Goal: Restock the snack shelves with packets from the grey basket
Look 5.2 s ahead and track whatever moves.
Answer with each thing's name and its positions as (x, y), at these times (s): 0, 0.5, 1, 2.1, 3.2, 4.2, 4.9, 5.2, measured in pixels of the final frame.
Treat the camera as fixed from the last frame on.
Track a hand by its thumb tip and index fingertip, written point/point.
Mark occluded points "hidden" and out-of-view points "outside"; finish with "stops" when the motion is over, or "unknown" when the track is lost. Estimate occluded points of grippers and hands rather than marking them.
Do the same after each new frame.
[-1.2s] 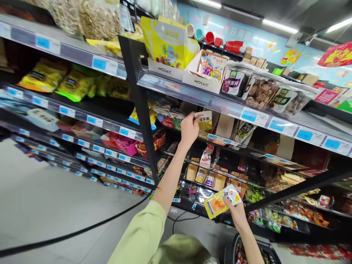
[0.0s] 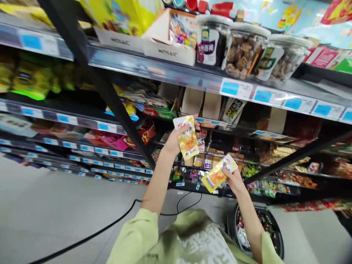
yellow and white konjac snack packet: (219, 173) (200, 193) (200, 175) (193, 101) (192, 111) hidden hidden hidden
yellow and white konjac snack packet: (186, 136) (187, 191) hidden hidden hidden hidden hidden hidden
left hand: (191, 129)/(197, 122) (193, 175)/(191, 173) (194, 159)/(196, 154) (187, 95)/(188, 92) (186, 114)/(192, 100) (275, 256)/(282, 262) (266, 245)/(270, 247) (253, 238)/(255, 239)
right hand: (222, 171)/(222, 165) (200, 187)/(201, 178) (200, 166)/(201, 158) (193, 96)/(197, 93) (216, 138)/(215, 127) (277, 259)/(280, 263) (261, 248)/(273, 248) (255, 242)/(266, 241)

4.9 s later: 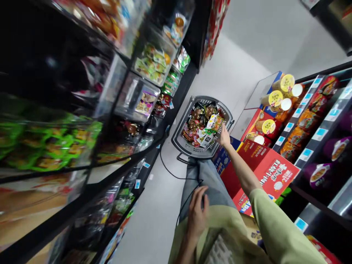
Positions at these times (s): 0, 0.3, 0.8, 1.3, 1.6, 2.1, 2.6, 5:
yellow and white konjac snack packet: hidden hidden hidden hidden hidden (215, 136) (196, 160) hidden
left hand: (204, 195)/(209, 187) (196, 181)/(199, 176) (202, 176)/(206, 173) (201, 176)/(205, 174) (200, 176)/(204, 173) (198, 168)/(200, 165) (200, 161)/(193, 152) unknown
right hand: (215, 138)/(222, 123) (212, 129)/(217, 116) (214, 128)/(215, 119) (215, 129)/(215, 118) (214, 128)/(215, 121) (219, 131)/(215, 131) (194, 158)/(192, 150) unknown

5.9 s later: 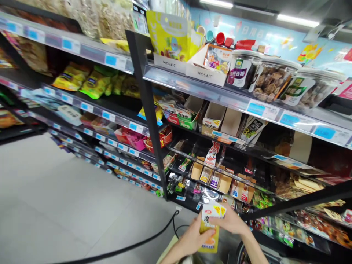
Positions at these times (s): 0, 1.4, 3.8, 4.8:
yellow and white konjac snack packet: (211, 227) (210, 122) hidden hidden
left hand: (210, 230)/(208, 214) (187, 249)/(192, 242) outside outside
right hand: (207, 220)/(208, 218) (226, 131)/(225, 121) outside (250, 256)/(256, 263)

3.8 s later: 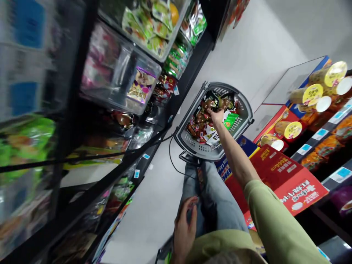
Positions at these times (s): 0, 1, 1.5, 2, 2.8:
dark brown and gold snack packet: hidden hidden (208, 134) (197, 161) (202, 197)
dark brown and gold snack packet: (224, 103) (224, 103) (224, 103) (224, 103) (233, 120)
left hand: (193, 207)/(196, 200) (193, 187)/(195, 185) (194, 175)/(195, 172) (193, 160)/(200, 159) (202, 198)/(199, 185)
right hand: (208, 108)/(216, 106) (192, 122)/(201, 111) (206, 129)/(211, 133) (207, 168)/(207, 169) (231, 118)/(237, 123)

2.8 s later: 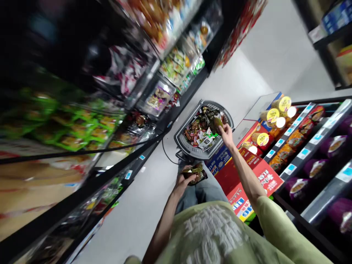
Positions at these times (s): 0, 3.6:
dark brown and gold snack packet: (194, 175) outside
dark brown and gold snack packet: (218, 122) outside
left hand: (194, 174)/(192, 168) outside
right hand: (217, 121)/(221, 125) outside

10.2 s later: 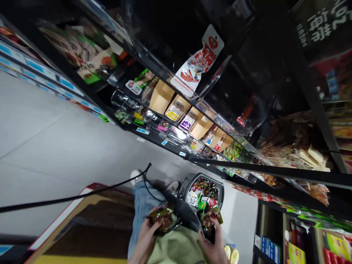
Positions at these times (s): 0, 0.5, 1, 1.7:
dark brown and gold snack packet: (163, 219) (168, 225) (165, 233) (159, 248)
dark brown and gold snack packet: hidden (205, 218) (175, 236) (178, 236)
left hand: (163, 216)/(160, 207) (170, 228)/(170, 213) unknown

